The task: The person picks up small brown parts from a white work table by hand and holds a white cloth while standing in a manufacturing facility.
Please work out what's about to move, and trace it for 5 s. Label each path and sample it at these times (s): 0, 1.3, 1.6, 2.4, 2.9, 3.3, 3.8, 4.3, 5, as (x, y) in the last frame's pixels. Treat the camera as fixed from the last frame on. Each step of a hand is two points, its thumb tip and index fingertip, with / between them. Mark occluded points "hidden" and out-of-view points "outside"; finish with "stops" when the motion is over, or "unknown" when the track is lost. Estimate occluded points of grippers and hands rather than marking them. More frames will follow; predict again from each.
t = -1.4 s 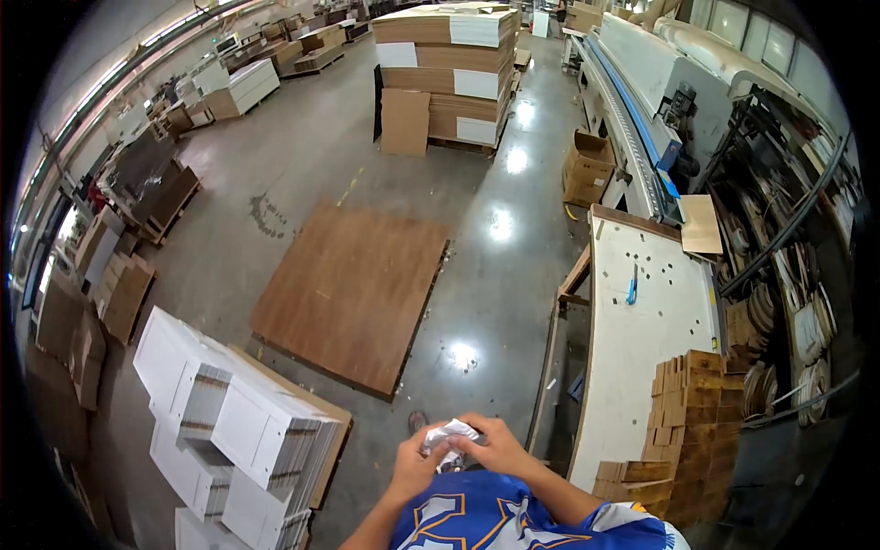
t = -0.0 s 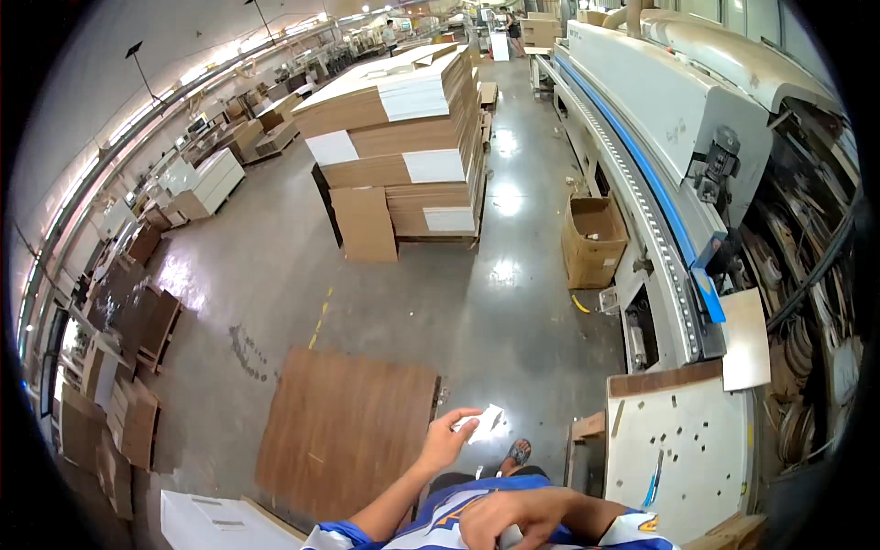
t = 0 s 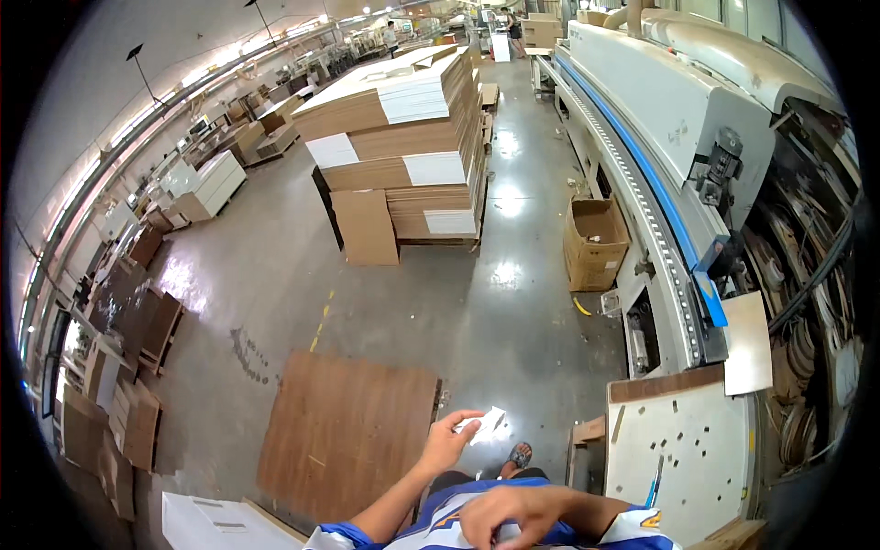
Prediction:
white tissue cloth: (481, 425) (553, 263) (560, 247) (578, 236) (618, 220) hidden hidden hidden hidden
left hand: (476, 427)/(479, 420) (549, 266)/(555, 258) (554, 243)/(561, 242) (572, 222)/(573, 218) (612, 215)/(616, 204) (643, 180)/(649, 170) (639, 249)/(648, 254) (651, 259)/(660, 263) (638, 246)/(640, 251)
right hand: outside (556, 258)/(567, 254) (566, 245)/(571, 245) (606, 241)/(591, 241) (637, 223)/(620, 227) (666, 238)/(653, 222) (671, 305)/(682, 269) (677, 310)/(697, 257) (698, 256)/(693, 230)

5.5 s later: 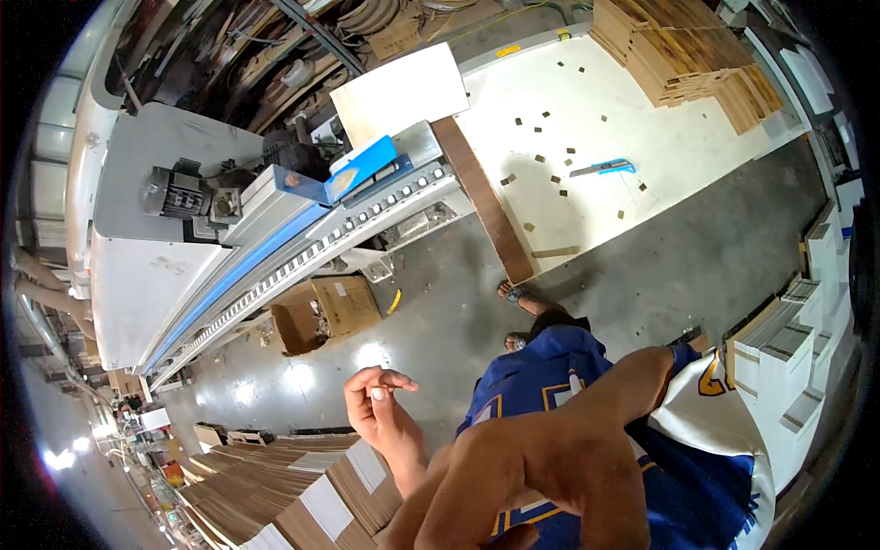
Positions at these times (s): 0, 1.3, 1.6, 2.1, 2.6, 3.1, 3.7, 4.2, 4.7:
white tissue cloth: hidden (502, 546) (465, 541) (441, 524) hidden hidden (386, 279) (375, 323) (371, 327)
left hand: (373, 388)/(377, 370) (394, 377)/(395, 365) (389, 376)/(390, 363) (384, 382)/(386, 368) (378, 380)/(383, 366) (384, 385)/(388, 371) (388, 373)/(386, 360) (351, 362)/(325, 312) (355, 336)/(359, 331)
right hand: outside outside outside outside outside outside (405, 291)/(388, 250) (388, 343)/(371, 291) (386, 337)/(367, 282)

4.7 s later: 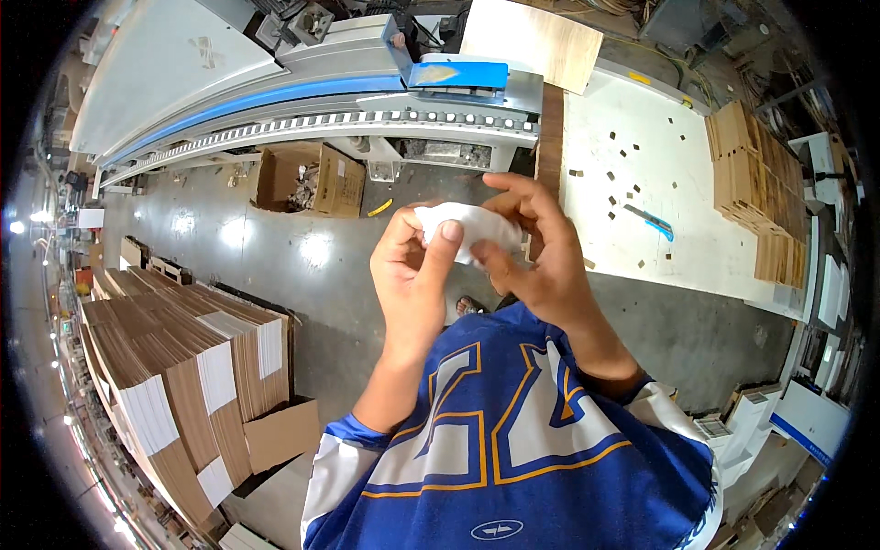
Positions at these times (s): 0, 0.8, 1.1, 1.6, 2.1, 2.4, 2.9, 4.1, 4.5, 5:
white tissue cloth: (470, 227) (464, 227) (476, 365) (592, 391) (528, 297) (504, 263) (477, 228) (444, 238) (430, 228) (450, 254)
left hand: (450, 225)/(452, 222) (405, 223)/(436, 211) (352, 298)/(378, 301) (463, 500)/(465, 460) (450, 444)/(487, 388) (416, 395)/(468, 329) (426, 221)/(435, 189) (434, 254)/(386, 220) (435, 242)/(424, 226) (440, 260)/(447, 248)
right hand: (481, 245)/(492, 180) (491, 228)/(499, 183) (522, 337)/(533, 278) (616, 437)/(627, 392) (645, 425)/(630, 399) (554, 449)/(556, 387) (508, 199)/(508, 181) (465, 238)/(472, 225) (466, 234)/(461, 226) (468, 230)/(453, 220)

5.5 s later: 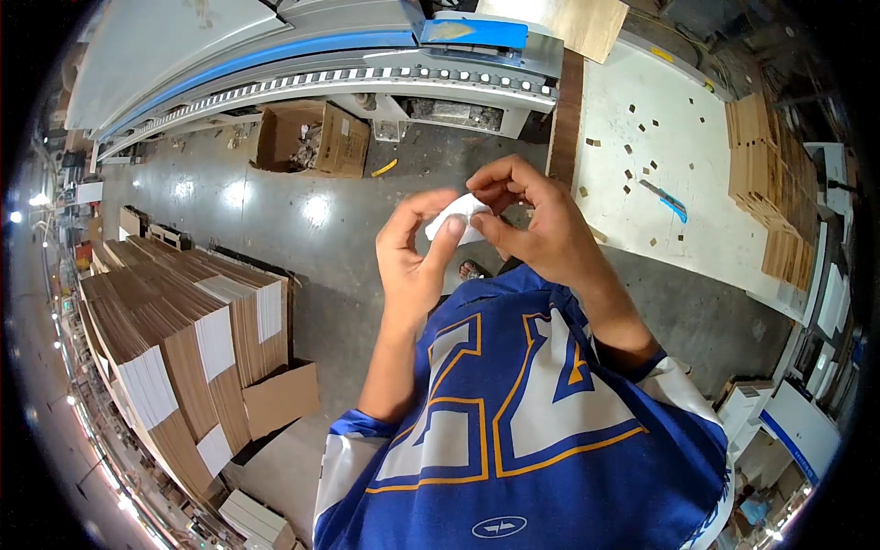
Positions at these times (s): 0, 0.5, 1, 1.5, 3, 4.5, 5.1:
white tissue cloth: (461, 219) (467, 224) (452, 223) (449, 208) (417, 233) (425, 243) (391, 259)
left hand: (455, 222)/(445, 195) (457, 219)/(449, 209) (448, 215)/(439, 205) (439, 224)/(450, 206) (417, 237)/(405, 225) (420, 249)/(421, 245) (392, 274)/(389, 259)
right hand: (474, 220)/(475, 186) (471, 220)/(468, 202) (461, 223)/(461, 206) (463, 212)/(459, 191) (434, 235)/(436, 179) (427, 244)/(428, 233) (398, 244)/(406, 233)

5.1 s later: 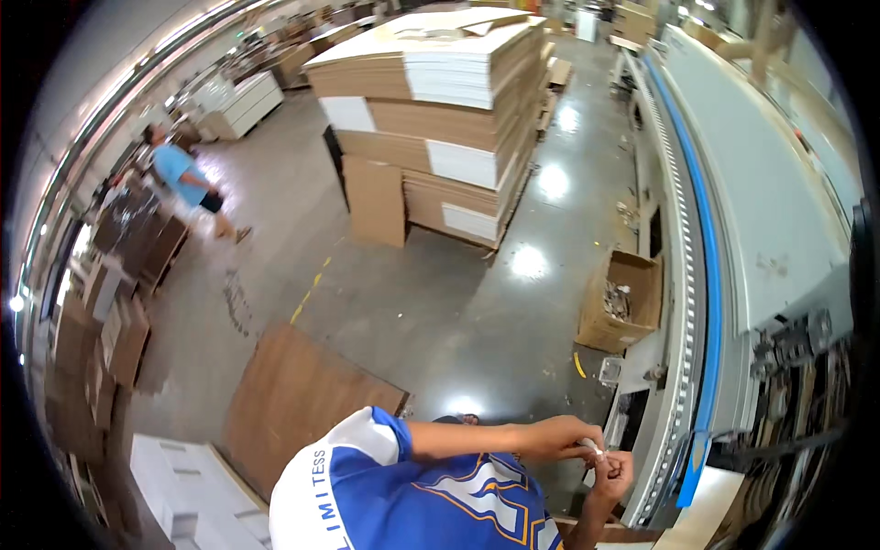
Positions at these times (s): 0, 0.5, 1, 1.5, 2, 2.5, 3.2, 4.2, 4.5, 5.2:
white tissue cloth: (594, 450) (582, 410) hidden hidden hidden hidden hidden (561, 531) (622, 419) (621, 445)
left hand: (593, 458)/(598, 452) (556, 424)/(579, 413) (450, 533)/(459, 512) outside outside outside outside (567, 518)/(579, 503) (617, 422)/(621, 424) (615, 429)/(611, 450)
right hand: (603, 455)/(604, 457) (599, 440)/(619, 414) (585, 443)/(600, 424) (587, 453)/(599, 439) (594, 471)/(603, 459) (596, 483)/(603, 473) (595, 484)/(601, 473) (596, 486)/(606, 475) (603, 476)/(616, 466) (623, 459)/(645, 442)

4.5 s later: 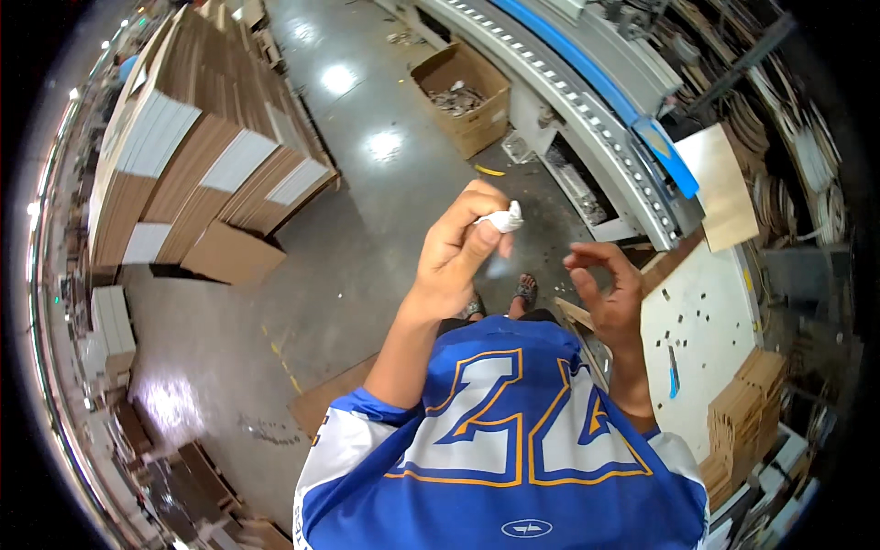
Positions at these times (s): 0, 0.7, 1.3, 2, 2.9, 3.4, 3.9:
white tissue cloth: (503, 219) (541, 238) (563, 227) (563, 229) hidden hidden hidden
left hand: (498, 230)/(512, 221) (514, 231)/(542, 248) (563, 240)/(554, 211) (564, 236)/(566, 216) (643, 528)/(695, 489) (669, 518)/(654, 483) (684, 509)/(698, 465)
right hand: (572, 270)/(576, 246) (559, 251)/(563, 209) (571, 236)/(576, 221) (583, 236)/(586, 224) (619, 278)/(615, 251) (619, 281)/(617, 256) (616, 283)/(613, 260)

